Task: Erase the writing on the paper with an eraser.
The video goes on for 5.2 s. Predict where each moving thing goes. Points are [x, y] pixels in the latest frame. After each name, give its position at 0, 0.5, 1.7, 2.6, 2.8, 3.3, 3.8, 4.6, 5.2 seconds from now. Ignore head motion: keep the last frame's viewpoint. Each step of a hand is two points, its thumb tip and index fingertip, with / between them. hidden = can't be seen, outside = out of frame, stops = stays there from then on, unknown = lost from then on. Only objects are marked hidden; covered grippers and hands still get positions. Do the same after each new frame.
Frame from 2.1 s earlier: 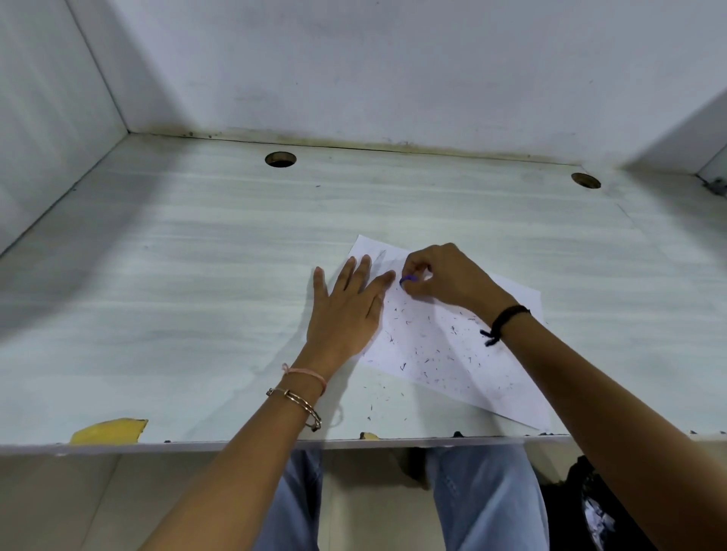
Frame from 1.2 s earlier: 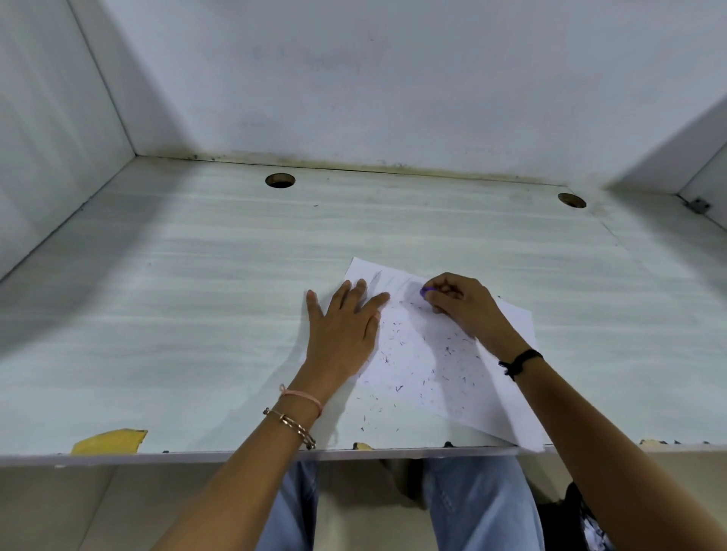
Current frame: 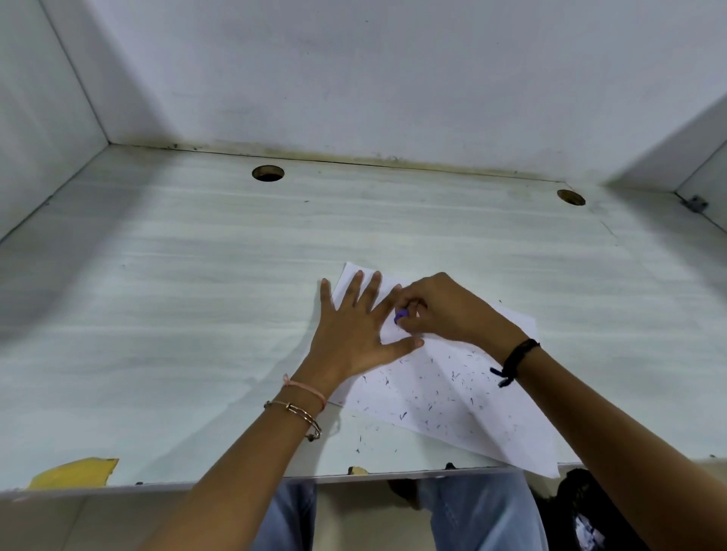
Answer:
small purple eraser: [401, 314] [403, 307] [420, 294] [426, 283] [405, 299] [424, 289] [436, 275] [436, 281] [441, 292]
left hand: [418, 338]/[400, 280] [417, 338]/[400, 281] [419, 333]/[404, 283] [423, 327]/[404, 276] [424, 327]/[405, 277] [424, 328]/[402, 275] [425, 327]/[396, 272] [424, 327]/[396, 272] [392, 293]/[390, 279]
right hand: [408, 321]/[406, 322] [408, 312]/[405, 314] [421, 300]/[422, 302] [427, 288]/[429, 290] [407, 303]/[410, 305] [422, 296]/[425, 299] [435, 280]/[439, 283] [433, 289]/[440, 289] [426, 299]/[432, 302]

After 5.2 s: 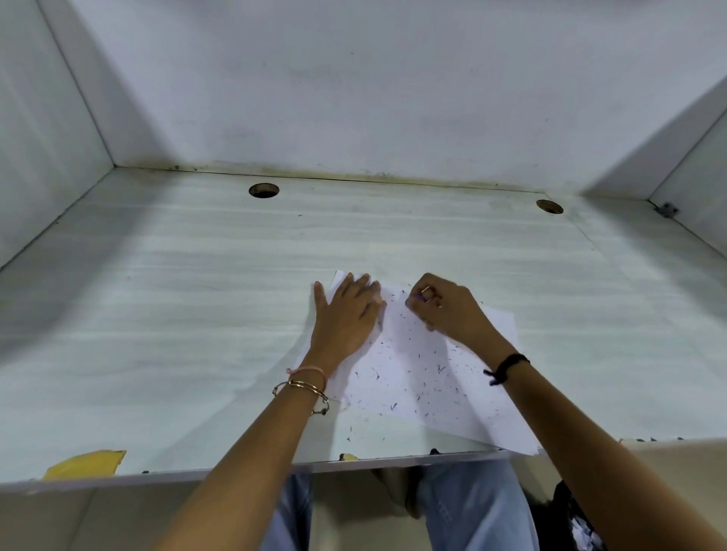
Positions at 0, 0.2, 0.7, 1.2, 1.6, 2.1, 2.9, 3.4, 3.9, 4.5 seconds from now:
small purple eraser: [424, 293] [394, 332] [362, 359] [346, 381] [362, 350] [345, 392] [364, 344] [351, 380] [357, 342] [367, 382]
left hand: [379, 296]/[378, 284] [360, 294]/[371, 289] [341, 342]/[346, 314] [343, 344]/[352, 310] stops
right hand: [411, 300]/[416, 303] [391, 339]/[387, 339] [361, 362]/[357, 352] [349, 388]/[343, 384] [359, 359]/[357, 356] [345, 404]/[340, 401] [364, 354]/[360, 351] [352, 391]/[347, 387] [354, 351]/[354, 350] [365, 390]/[361, 389]

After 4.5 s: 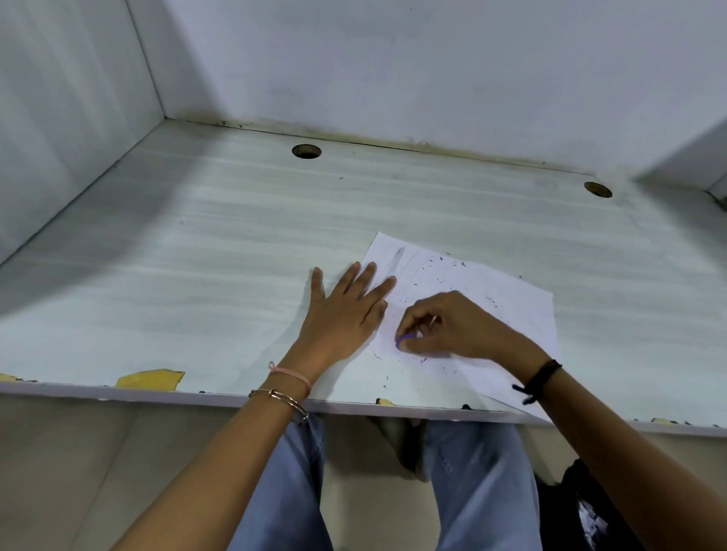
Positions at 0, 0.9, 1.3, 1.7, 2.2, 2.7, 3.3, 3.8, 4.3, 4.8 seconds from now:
small purple eraser: [406, 337] [394, 300] [398, 301] [406, 281] [408, 285] [410, 282] [408, 288] [422, 273] [408, 293] [400, 294]
left hand: [381, 300]/[393, 270] [417, 328]/[393, 265] [417, 329]/[393, 266] [417, 328]/[394, 265] [417, 329]/[395, 267] [415, 325]/[395, 267] [427, 317]/[406, 262] stops
right hand: [402, 344]/[400, 343] [398, 308]/[393, 307] [399, 309]/[394, 307] [407, 290]/[404, 290] [408, 294]/[405, 293] [410, 288]/[410, 288] [411, 294]/[408, 292] [422, 281]/[420, 280] [412, 298]/[409, 297] [406, 298]/[401, 298]

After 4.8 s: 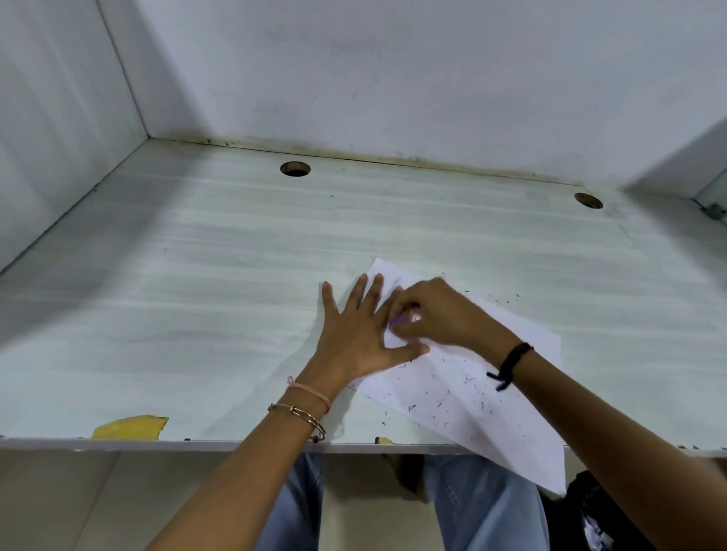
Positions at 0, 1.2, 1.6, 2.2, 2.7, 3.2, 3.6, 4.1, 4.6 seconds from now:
small purple eraser: [396, 322] [425, 303] [423, 294] [442, 278] [428, 284] [420, 296] [457, 277] [454, 277] [416, 297]
left hand: [424, 344]/[401, 281] [434, 331]/[407, 281] [435, 334]/[411, 276] [436, 334]/[409, 276] [435, 334]/[408, 274] [436, 333]/[401, 273] [434, 330]/[401, 273] [406, 306]/[394, 285] [380, 380]/[360, 313]
right hand: [403, 325]/[398, 326] [426, 308]/[423, 306] [427, 299]/[424, 301] [445, 281]/[443, 285] [427, 296]/[426, 296] [418, 302]/[420, 303] [449, 277]/[449, 280] [452, 284]/[446, 281] [410, 308]/[404, 303]

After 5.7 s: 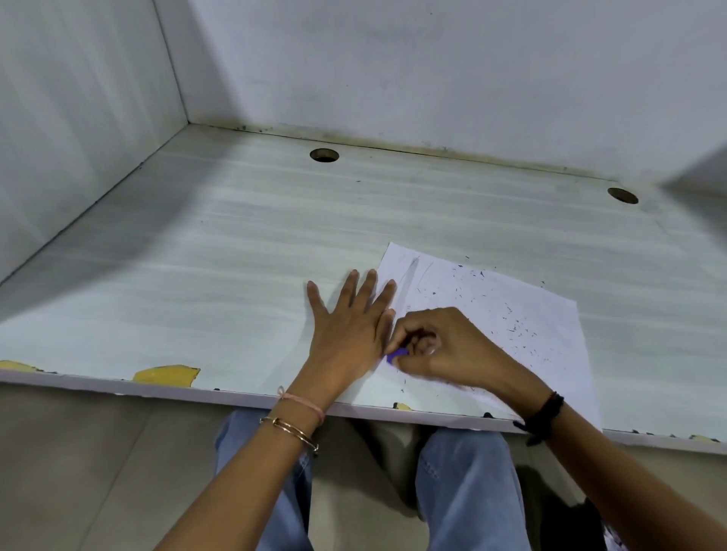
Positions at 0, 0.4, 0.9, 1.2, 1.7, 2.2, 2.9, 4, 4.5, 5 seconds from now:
small purple eraser: [396, 354] [401, 339] [400, 330] [399, 325] [403, 316] [399, 341] [403, 334] [411, 312] [420, 298] [405, 318]
white paper sheet: [477, 337] [476, 335] [476, 335] [476, 334] [478, 335] [478, 334] [477, 334] [479, 342] [481, 352] [481, 352]
left hand: [389, 310]/[392, 275] [388, 310]/[391, 275] [390, 312]/[391, 275] [391, 315]/[390, 274] [388, 312]/[391, 275] [388, 310]/[392, 275] [388, 311]/[392, 275] [393, 311]/[391, 282] [427, 343]/[395, 275] [427, 340]/[397, 275]
right hand: [398, 364]/[390, 360] [403, 348]/[395, 344] [401, 339]/[393, 335] [401, 337]/[391, 329] [401, 323]/[405, 322] [402, 349]/[402, 346] [404, 341]/[404, 339] [412, 319]/[408, 314] [421, 307]/[417, 305] [408, 321]/[407, 319]

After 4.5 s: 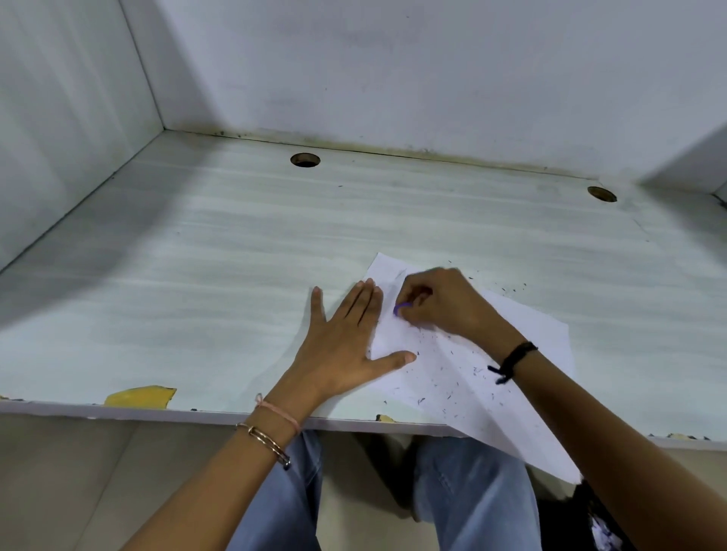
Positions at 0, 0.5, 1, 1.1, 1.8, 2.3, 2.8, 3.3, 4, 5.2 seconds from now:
small purple eraser: [402, 307] [388, 327] [388, 315] [395, 311] [403, 290] [403, 304] [397, 316] [418, 305] [403, 301] [407, 294]
left hand: [411, 352]/[378, 283] [410, 349]/[380, 283] [410, 348]/[381, 282] [409, 350]/[379, 283] [410, 348]/[379, 282] [410, 350]/[379, 283] [409, 351]/[379, 284] [417, 326]/[390, 279] [417, 326]/[399, 271] [418, 325]/[399, 270]
right hand: [403, 315]/[399, 313] [391, 330]/[390, 329] [393, 318]/[389, 319] [396, 315]/[395, 315] [402, 301]/[400, 301] [405, 308]/[402, 309] [402, 320]/[399, 321] [422, 311]/[414, 306] [408, 306]/[403, 307] [406, 300]/[404, 300]

